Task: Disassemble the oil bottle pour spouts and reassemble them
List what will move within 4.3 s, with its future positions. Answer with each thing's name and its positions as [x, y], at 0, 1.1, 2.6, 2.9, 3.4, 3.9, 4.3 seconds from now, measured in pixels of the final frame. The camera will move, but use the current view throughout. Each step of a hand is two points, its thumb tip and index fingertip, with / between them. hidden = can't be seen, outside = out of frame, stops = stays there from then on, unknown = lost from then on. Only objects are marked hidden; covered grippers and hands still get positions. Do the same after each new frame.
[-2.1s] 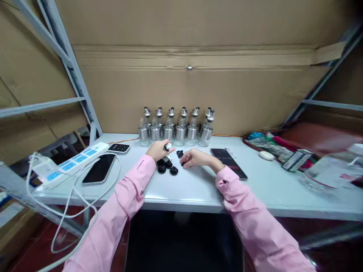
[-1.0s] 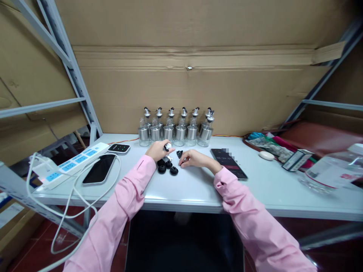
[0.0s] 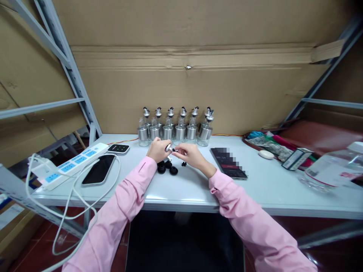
small black spout nozzle: [174, 150] [180, 150] [187, 150] [185, 152] stops
left hand: [170, 149]/[170, 148] [176, 154]/[171, 155] [171, 147]/[166, 150] stops
right hand: [173, 154]/[174, 153] [175, 150]/[175, 145] [190, 150]/[188, 150] [190, 155]/[185, 155] [188, 156]/[182, 155] [188, 153]/[181, 151] [189, 153]/[180, 152]

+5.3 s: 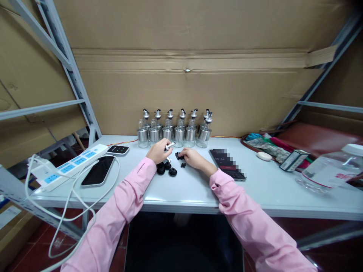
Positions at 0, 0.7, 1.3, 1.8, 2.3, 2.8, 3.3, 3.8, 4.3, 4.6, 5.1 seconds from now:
tiny black spout plug: [174, 144] [172, 144] [173, 146] [174, 146] [176, 146] [178, 147] [182, 158] [182, 160] [183, 164] stops
right hand: [186, 156]/[177, 157] [185, 157]/[177, 158] [179, 148]/[175, 148] [175, 148]/[173, 148] [178, 147]/[175, 148] [179, 146]/[181, 152] [183, 156]/[183, 162] [183, 161]/[182, 163] [188, 166]/[183, 164] [185, 162]/[182, 164] [181, 160]/[186, 166]

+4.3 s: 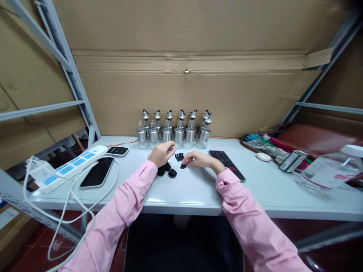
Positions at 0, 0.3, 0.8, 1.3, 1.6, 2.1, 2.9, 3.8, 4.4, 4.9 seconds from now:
left hand: [175, 149]/[175, 148] [175, 149]/[174, 147] [175, 149]/[174, 148] [174, 147]/[175, 146] [175, 146]/[176, 146] [180, 157]/[178, 146] [179, 156]/[177, 147] [178, 154]/[176, 145] stops
right hand: [188, 167]/[182, 165] [184, 163]/[181, 165] [180, 161]/[186, 167] [177, 164]/[180, 164] [179, 144]/[177, 148] [176, 149]/[179, 149] [177, 153]/[176, 152] [179, 152]/[177, 149] [175, 150]/[175, 154] [176, 149]/[174, 149]

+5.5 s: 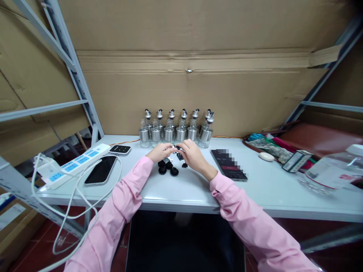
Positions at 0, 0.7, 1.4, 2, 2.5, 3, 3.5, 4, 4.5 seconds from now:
left hand: [177, 148]/[173, 154] [174, 152]/[177, 145] [174, 153]/[176, 145] [173, 155]/[177, 151] [172, 155]/[176, 150] [172, 155]/[176, 150] [175, 156]/[176, 151] [173, 154]/[176, 150] [171, 155]/[174, 149]
right hand: [177, 150]/[176, 147] [178, 149]/[180, 150] [176, 153]/[178, 149] [175, 155]/[175, 155] [176, 155]/[174, 153] [177, 154]/[175, 151] [180, 153]/[176, 152] [178, 153]/[178, 151] [176, 154]/[175, 150]

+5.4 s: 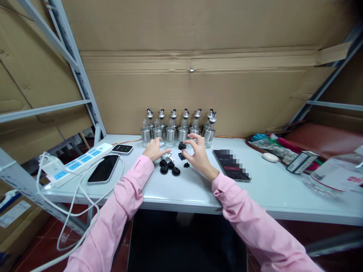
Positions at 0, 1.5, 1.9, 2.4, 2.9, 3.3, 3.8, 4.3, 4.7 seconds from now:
silver pour spout cap: [162, 144] [165, 151] [165, 151] [164, 152] [164, 152] hidden hidden hidden hidden
black round spout base: [182, 146] [178, 163] stops
glass oil bottle with steel sleeve: [209, 136] [209, 136] [209, 136] [209, 136] [209, 133] [209, 138] [207, 134] [200, 138] [203, 137]
silver pour spout with black nozzle: [213, 119] [213, 119] [213, 119] [213, 119] [213, 119] [215, 121] [203, 131] [177, 143] [180, 144]
left hand: [170, 150]/[163, 141] [170, 155]/[170, 147] [170, 155]/[168, 145] [162, 143]/[161, 143] [165, 140]/[157, 150] [166, 140]/[158, 149] [171, 143]/[165, 150] [183, 151]/[178, 146] [186, 136]/[184, 150]
right hand: [184, 149]/[183, 145] [180, 164]/[174, 163] [178, 164]/[175, 162] [184, 148]/[190, 153] [201, 135]/[205, 127] [205, 133]/[212, 132] [201, 137]/[207, 128] [197, 138]/[189, 131] [200, 137]/[192, 131]

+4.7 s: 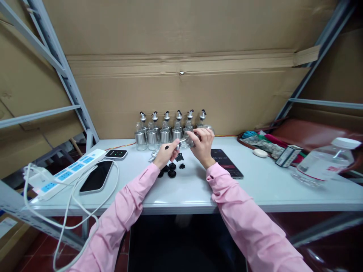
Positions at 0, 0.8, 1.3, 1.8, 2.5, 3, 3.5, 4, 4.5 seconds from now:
glass oil bottle with steel sleeve: [196, 138] [192, 139] [188, 142] [190, 137] [199, 139] [200, 137] stops
silver pour spout with black nozzle: [173, 147] [175, 151] [174, 151] [171, 151] [170, 151] [168, 150] [166, 150] [168, 148] [169, 148]
left hand: [179, 138]/[179, 152] [181, 149]/[174, 156] [178, 150]/[170, 151] [180, 151]/[172, 145] [176, 149]/[172, 144] [171, 145]/[171, 144] [163, 153]/[169, 143] [168, 152]/[170, 143] [169, 152]/[172, 141]
right hand: [193, 138]/[185, 132] [186, 142]/[183, 135] [183, 147]/[181, 139] [182, 144]/[189, 134] [194, 138]/[201, 131] [197, 143]/[200, 134] [195, 142]/[197, 135] [171, 150]/[169, 148] [171, 151]/[169, 149]

